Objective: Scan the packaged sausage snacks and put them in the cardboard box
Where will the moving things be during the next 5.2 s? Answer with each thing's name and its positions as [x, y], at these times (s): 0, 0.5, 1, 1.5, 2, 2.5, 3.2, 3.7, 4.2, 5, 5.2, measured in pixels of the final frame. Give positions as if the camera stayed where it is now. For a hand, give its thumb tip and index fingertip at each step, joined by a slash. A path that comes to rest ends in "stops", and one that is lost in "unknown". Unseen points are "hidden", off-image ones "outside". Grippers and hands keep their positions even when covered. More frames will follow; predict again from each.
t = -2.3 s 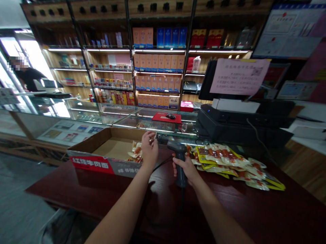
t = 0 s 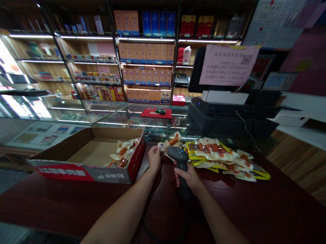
black handheld barcode scanner: [181, 169] [170, 162] [155, 163] [182, 163] [194, 162] [193, 163] [192, 165] [192, 165] [176, 160] [164, 164] [175, 163]
sausage snack in white wrapper: [172, 142] [148, 130] [128, 144] [127, 145] [127, 145] [127, 145] [127, 145] [127, 145] hidden hidden hidden
sausage snack in white wrapper: hidden hidden [170, 156] [170, 156] [177, 150] [167, 146] [168, 145] [167, 146] [151, 135] [108, 152] [108, 152]
left hand: [161, 147]/[161, 148] [138, 138]/[138, 140] [122, 146]/[115, 138] [159, 148]/[160, 145] [176, 156]/[172, 157] [158, 146]/[157, 150] [156, 145]/[155, 148] [156, 146]/[156, 149] [138, 138]/[138, 141] [129, 142]/[128, 136] [153, 147]/[154, 144]
right hand: [174, 168]/[175, 164] [162, 160]/[164, 157] [147, 162]/[149, 158] [174, 159]/[175, 158] [187, 159]/[187, 159] [186, 160]/[187, 158] [184, 161]/[186, 160] [184, 161]/[185, 159] [168, 157]/[169, 156] [156, 161]/[158, 158] [167, 161]/[169, 158]

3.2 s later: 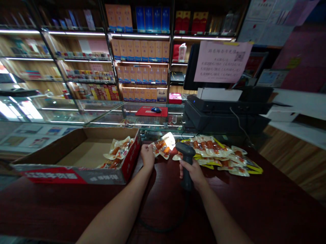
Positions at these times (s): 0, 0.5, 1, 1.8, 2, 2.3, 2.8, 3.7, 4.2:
black handheld barcode scanner: [187, 163] [187, 163] [170, 159] [158, 163] [170, 162] [185, 160] [187, 161] [185, 163] [185, 163]
sausage snack in white wrapper: [162, 144] [162, 145] [145, 134] [101, 153] stops
sausage snack in white wrapper: hidden hidden hidden hidden [160, 156] [167, 150] [165, 154] [159, 145] [159, 145]
left hand: [151, 145]/[151, 147] [151, 145]/[151, 148] [132, 138]/[132, 141] [121, 143]/[121, 136] [147, 146]/[148, 143] [164, 151]/[159, 156] [157, 151]/[155, 153] [149, 147]/[147, 151] [150, 146]/[148, 150]
right hand: [179, 159]/[181, 159] [179, 160]/[180, 158] [161, 157]/[164, 155] [149, 161]/[152, 157] [161, 160]/[163, 157] [177, 156]/[179, 156] [180, 158]/[181, 157] [177, 161]/[179, 159] [177, 161]/[178, 159]

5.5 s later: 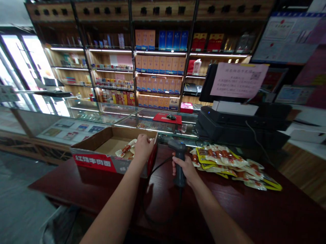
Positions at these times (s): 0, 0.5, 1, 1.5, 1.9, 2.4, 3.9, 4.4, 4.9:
black handheld barcode scanner: [179, 159] [208, 162] [215, 164] [212, 165] [210, 165] [208, 166] [185, 160] [177, 160] [200, 163]
sausage snack in white wrapper: [194, 158] [197, 157] [198, 157] [191, 155] [187, 154] [182, 147] [152, 132] [146, 143] [147, 147]
left hand: [153, 139]/[151, 143] [194, 162]/[191, 158] [193, 165]/[194, 162] [183, 161]/[186, 160] [176, 156]/[181, 156] [171, 149]/[174, 150] [142, 137]/[147, 135] [141, 148]/[147, 146] [184, 155]/[185, 155]
right hand: [173, 157]/[174, 155] [201, 159]/[200, 158] [209, 160]/[208, 159] [205, 161]/[205, 160] [204, 161]/[204, 160] [202, 162]/[202, 161] [179, 157]/[179, 156] [170, 157]/[170, 156] [193, 158]/[193, 157]

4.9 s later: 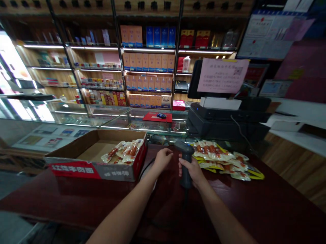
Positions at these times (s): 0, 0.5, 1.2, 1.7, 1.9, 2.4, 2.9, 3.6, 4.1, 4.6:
black handheld barcode scanner: [186, 161] [199, 161] [195, 164] [194, 164] [194, 164] [194, 165] [180, 161] [165, 162] [192, 162] [197, 163]
yellow-edged snack packet: [197, 155] [191, 153] [171, 146] [175, 150] [174, 150] [173, 151] [155, 140] [115, 155] stops
left hand: [172, 154]/[173, 154] [193, 156]/[189, 158] [167, 152]/[161, 155] [169, 155]/[163, 156] [169, 155]/[163, 156] [167, 155]/[163, 156] [149, 142]/[144, 144] [127, 139]/[125, 137] [176, 157]/[171, 161] [185, 160]/[177, 158]
right hand: [179, 157]/[180, 156] [193, 159]/[193, 158] [188, 161]/[188, 160] [188, 162]/[189, 161] [188, 162]/[189, 161] [187, 162]/[187, 160] [173, 159]/[174, 156] [158, 160]/[159, 157] [184, 158]/[185, 157] [191, 159]/[191, 159]

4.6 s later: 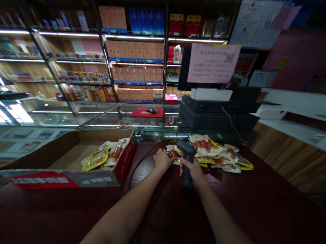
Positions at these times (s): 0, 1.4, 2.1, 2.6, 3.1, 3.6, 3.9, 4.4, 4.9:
black handheld barcode scanner: [187, 161] [188, 161] [167, 161] [131, 163] [145, 161] [183, 159] [189, 160] [188, 160] [183, 163]
sausage snack in white wrapper: [173, 154] [166, 143] [150, 136] [104, 147] [103, 152] stops
yellow-edged snack packet: [179, 155] [179, 155] [179, 155] [179, 155] [179, 155] [179, 155] [180, 150] [171, 141] [163, 138]
left hand: [176, 157]/[168, 155] [164, 150]/[162, 148] [147, 144]/[146, 139] [102, 151]/[102, 145] [122, 145]/[122, 141] [177, 157]/[176, 158] [184, 152]/[182, 155] [170, 145]/[169, 146] [161, 142]/[163, 143]
right hand: [180, 158]/[181, 156] [181, 158]/[182, 157] [159, 158]/[161, 154] [121, 163]/[126, 159] [137, 161]/[140, 158] [175, 156]/[176, 154] [182, 156]/[183, 157] [180, 157]/[182, 156] [176, 162]/[177, 159]

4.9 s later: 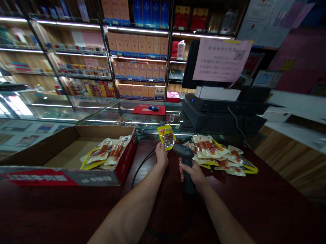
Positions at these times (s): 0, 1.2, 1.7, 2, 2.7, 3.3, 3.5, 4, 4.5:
black handheld barcode scanner: [186, 165] [183, 162] [147, 160] [138, 162] [184, 161] [201, 159] [200, 159] [193, 163] [197, 161]
yellow-edged snack packet: [167, 137] [161, 134] [123, 133] [111, 146] stops
sausage snack in white wrapper: hidden hidden [187, 155] [187, 155] [187, 155] [187, 153] [183, 153] [174, 143] [171, 139]
left hand: [164, 141]/[165, 142] [158, 139]/[159, 138] [113, 137]/[118, 137] [99, 139]/[104, 137] [171, 150]/[171, 151] [181, 157]/[181, 158] [177, 153]/[177, 153] [172, 150]/[171, 147] [168, 147]/[164, 147]
right hand: [179, 163]/[181, 160] [175, 160]/[176, 157] [137, 161]/[140, 156] [128, 163]/[131, 157] [176, 157]/[177, 154] [195, 156]/[194, 154] [194, 156]/[194, 154] [187, 162]/[186, 158] [191, 159]/[190, 155]

